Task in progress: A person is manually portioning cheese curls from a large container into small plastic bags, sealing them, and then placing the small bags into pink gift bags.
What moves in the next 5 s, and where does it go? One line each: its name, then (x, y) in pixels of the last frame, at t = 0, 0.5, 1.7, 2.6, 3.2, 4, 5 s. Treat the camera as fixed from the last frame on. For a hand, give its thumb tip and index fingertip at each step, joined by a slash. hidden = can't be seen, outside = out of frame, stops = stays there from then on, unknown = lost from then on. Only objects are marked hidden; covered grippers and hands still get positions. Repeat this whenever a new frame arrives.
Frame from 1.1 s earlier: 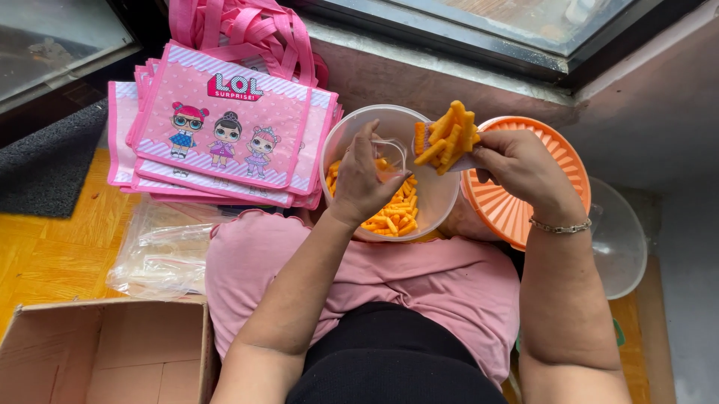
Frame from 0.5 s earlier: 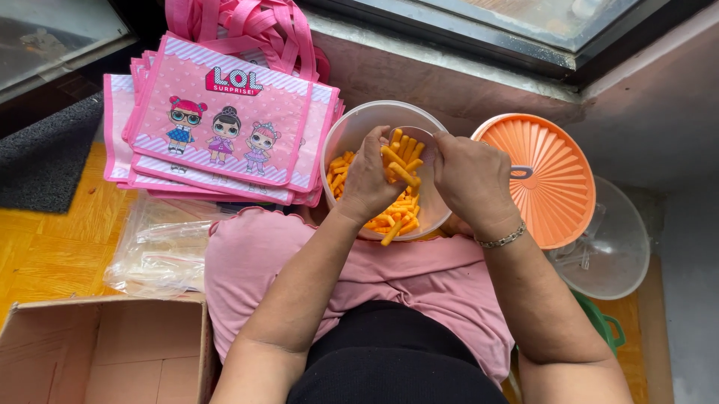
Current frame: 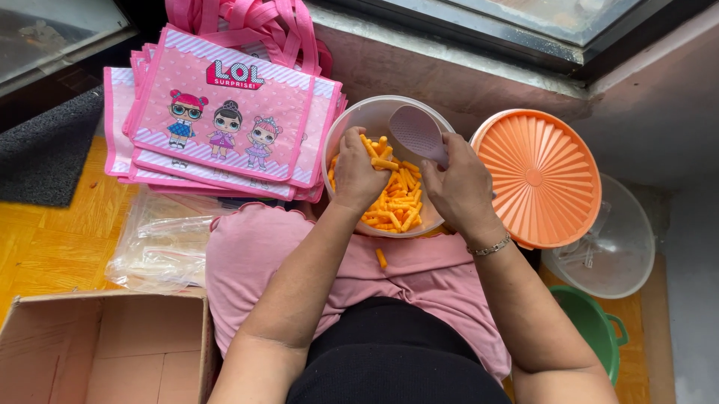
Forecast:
lilac plastic rice paddle: (425, 140) (402, 151) (440, 123) (465, 103) (466, 127) (460, 143) (429, 173)
small clear plastic bag of cheese curls: (379, 160) (391, 176) (423, 175) (415, 153) (406, 147) (405, 134) (432, 182)
left hand: (390, 166)/(366, 131) (406, 173)/(390, 134) (415, 199)/(415, 159) (399, 180)/(403, 138) (385, 161)/(390, 131) (398, 164)/(404, 135) (380, 149)/(364, 137)
right hand: (426, 161)/(437, 138) (398, 170)/(408, 163) (431, 155)/(434, 140) (457, 133)/(458, 123) (442, 149)/(441, 137) (435, 138)/(452, 136) (445, 186)/(449, 178)

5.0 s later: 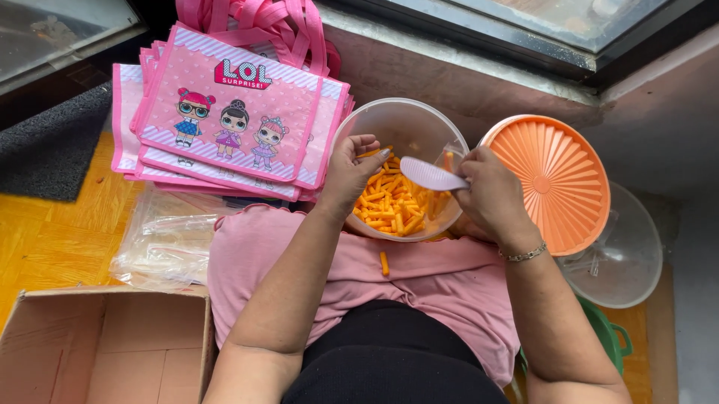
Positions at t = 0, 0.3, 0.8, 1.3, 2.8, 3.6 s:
lilac plastic rice paddle: (436, 176) (417, 195) (455, 200) (443, 168) (422, 183) (444, 163)
small clear plastic bag of cheese curls: (439, 186) (415, 169) (411, 191) (423, 197) (406, 197) (377, 152)
left hand: (387, 152)/(370, 139) (386, 154)/(370, 140) (415, 229)/(422, 170) (434, 221)/(433, 188) (434, 205)/(425, 168) (403, 168)/(383, 130)
right hand: (452, 190)/(456, 182) (443, 196)/(441, 187) (443, 199)/(440, 192) (429, 182)/(427, 166) (419, 189)/(407, 175) (404, 159)/(413, 151)

